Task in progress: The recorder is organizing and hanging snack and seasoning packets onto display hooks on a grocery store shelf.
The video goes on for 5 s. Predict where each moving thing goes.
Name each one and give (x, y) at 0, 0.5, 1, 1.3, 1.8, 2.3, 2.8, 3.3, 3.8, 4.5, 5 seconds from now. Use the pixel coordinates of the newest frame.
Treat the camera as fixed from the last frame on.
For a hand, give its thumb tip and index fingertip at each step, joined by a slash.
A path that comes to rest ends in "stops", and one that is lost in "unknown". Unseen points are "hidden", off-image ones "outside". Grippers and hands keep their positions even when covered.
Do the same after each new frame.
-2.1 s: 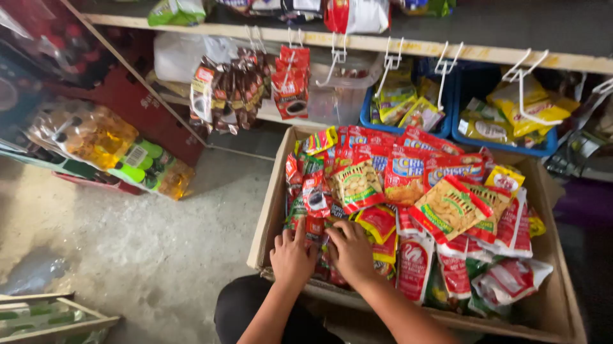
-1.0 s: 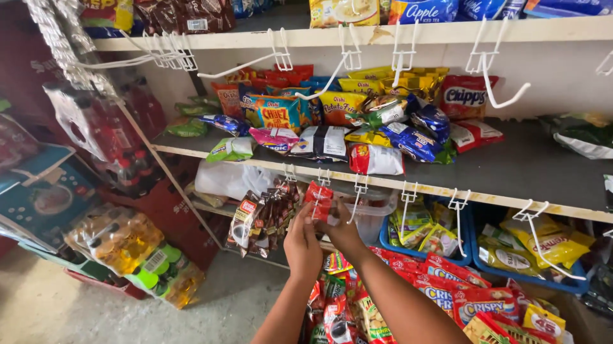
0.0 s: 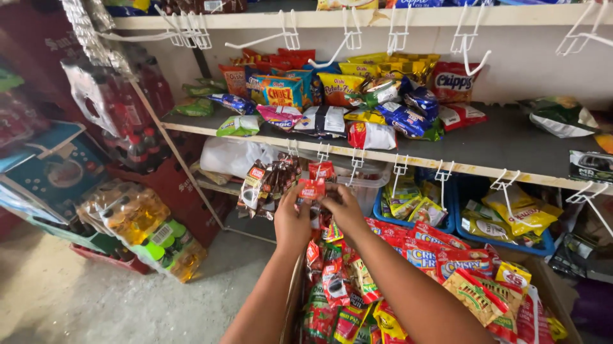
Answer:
bunch of red coffee sachets: (310, 192) (317, 192) (356, 259) (368, 272) (362, 262) (346, 280) (346, 280) (346, 280) hidden hidden hidden
small bunch of red coffee sachets: (322, 170) (322, 170) (322, 170) (322, 170) (322, 170) (326, 172) (317, 181) (316, 196) (386, 264) (363, 298) (343, 310)
left hand: (306, 201)/(303, 184) (311, 200)/(293, 181) (355, 262)/(341, 246) (362, 283)/(354, 256) (354, 280)/(349, 257) (315, 188)/(310, 174) (309, 187)/(311, 177) (309, 187)/(304, 170) (371, 275)/(363, 246) (397, 341)/(394, 316) (338, 278)/(337, 275)
right hand: (320, 197)/(322, 189) (326, 203)/(330, 184) (369, 272)/(377, 249) (379, 289)/(381, 261) (367, 290)/(369, 269) (322, 197)/(341, 176) (319, 196)/(316, 193) (322, 203)/(319, 191) (398, 270)/(400, 254) (421, 323)/(432, 291) (357, 277)/(355, 255)

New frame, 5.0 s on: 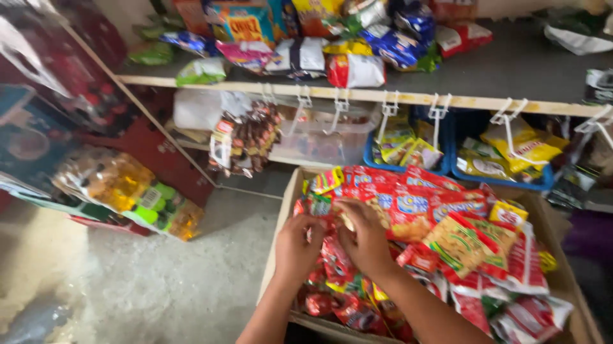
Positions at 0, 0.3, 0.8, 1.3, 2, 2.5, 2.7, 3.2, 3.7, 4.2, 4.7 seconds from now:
bunch of brown coffee sachets: (224, 143) (223, 140) (222, 132) (211, 134) (397, 235) (392, 235) (387, 237) (386, 225) stops
bunch of brown coffee sachets: (247, 139) (247, 139) (247, 139) (247, 139) (247, 139) (247, 139) (247, 139) (247, 139) (237, 124) (227, 131) (220, 122)
left hand: (320, 227)/(319, 225) (233, 153)/(206, 141) (226, 139)/(206, 127) (229, 140)/(195, 124) (412, 259)/(384, 220) (382, 260)/(376, 228) (381, 264)/(371, 229) (276, 187)/(255, 168) (240, 137)/(205, 122) (225, 136)/(216, 126) (215, 129)/(213, 121)
right hand: (340, 225)/(336, 202) (268, 186)/(270, 160) (226, 163)/(232, 130) (230, 165)/(231, 126) (421, 256)/(428, 233) (390, 277)/(393, 250) (386, 280)/(390, 252) (307, 220)/(306, 200) (247, 157)/(259, 126) (233, 157)/(241, 124) (226, 145)/(237, 119)

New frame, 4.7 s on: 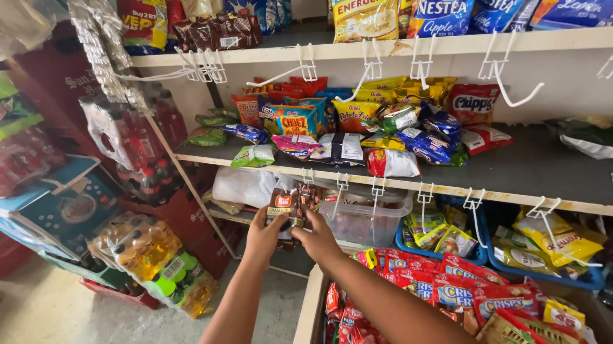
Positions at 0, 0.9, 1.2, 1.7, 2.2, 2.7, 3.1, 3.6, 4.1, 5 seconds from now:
bunch of brown coffee sachets: (285, 207) (289, 211) (342, 268) (451, 338) (454, 327) (427, 320) (466, 331) stops
small bunch of brown coffee sachets: (309, 194) (309, 194) (309, 194) (309, 194) (309, 194) (309, 194) (309, 194) (302, 200) (300, 213) (290, 216)
left hand: (284, 214)/(280, 206) (279, 215)/(278, 205) (335, 273)/(332, 259) (450, 335)/(440, 312) outside/(476, 328) (433, 339)/(424, 308) (317, 243)/(310, 230) (291, 207)/(268, 187) (286, 203)/(280, 188) (277, 212)/(279, 193)
right hand: (292, 230)/(302, 206) (295, 235)/(305, 201) (355, 296)/(364, 254) outside/(507, 338) outside outside/(457, 334) (323, 265)/(332, 240) (295, 208)/(311, 186) (294, 217)/(296, 213) (285, 223)/(282, 202)

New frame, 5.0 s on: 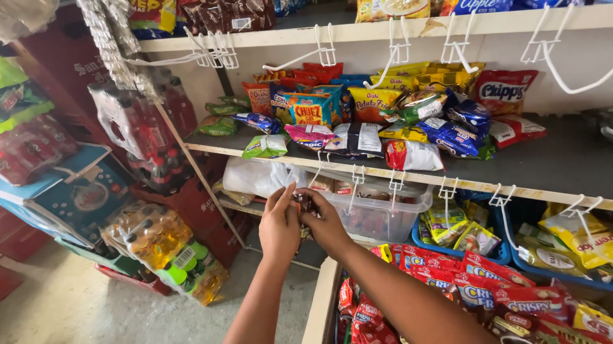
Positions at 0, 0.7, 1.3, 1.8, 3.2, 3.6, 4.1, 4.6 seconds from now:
small bunch of brown coffee sachets: (304, 207) (320, 284) outside outside hidden outside stops
white wire display hook: (319, 168) (337, 211) (403, 271) (425, 304) (538, 213) (537, 219) (538, 216) (532, 212)
left hand: (292, 203)/(294, 184) (311, 254)/(312, 239) (429, 331)/(432, 327) outside (593, 257)/(600, 254) (585, 252)/(591, 251) (594, 250)/(598, 252) (577, 246)/(579, 247)
right hand: (300, 215)/(297, 192) (335, 277)/(320, 249) outside outside outside outside outside outside

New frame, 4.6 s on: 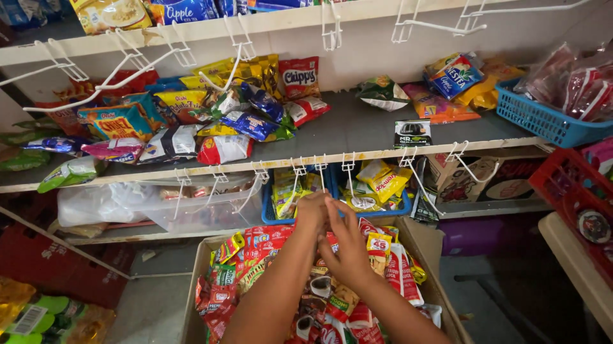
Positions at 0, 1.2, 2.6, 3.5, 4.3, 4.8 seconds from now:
Jolly mushroom packet: (342, 300) (342, 300) (348, 295) (327, 321) (278, 258) (276, 238)
left hand: (328, 193)/(331, 193) (329, 245)/(332, 239) (350, 318)/(325, 279) (324, 327)/(322, 313) (267, 237)/(265, 232) (265, 216)/(265, 213)
right hand: (323, 238)/(329, 198) (356, 272)/(359, 248) outside/(363, 325) (361, 311)/(356, 296) (284, 227)/(283, 227) (278, 212)/(275, 205)

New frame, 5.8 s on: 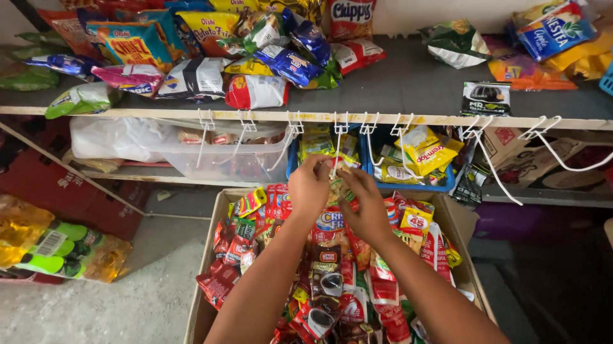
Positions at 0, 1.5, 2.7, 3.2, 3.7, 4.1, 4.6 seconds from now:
Jolly mushroom packet: (336, 186) (338, 154) (338, 154) (338, 154) (338, 154) (338, 154) hidden
Jolly mushroom packet: (407, 243) (397, 256) (356, 245) (336, 199) (336, 199) (340, 192) (343, 161)
left hand: (329, 161)/(327, 158) (397, 257)/(375, 224) (357, 262)/(356, 250) (329, 193)/(326, 192) (328, 190)/(326, 189) (333, 176)/(330, 176) (334, 167)/(340, 149)
right hand: (341, 201)/(340, 171) (418, 269)/(425, 249) (372, 245)/(369, 235) (342, 191)/(341, 179) (342, 188)/(339, 176) (349, 190)/(351, 180) (351, 173)/(349, 146)

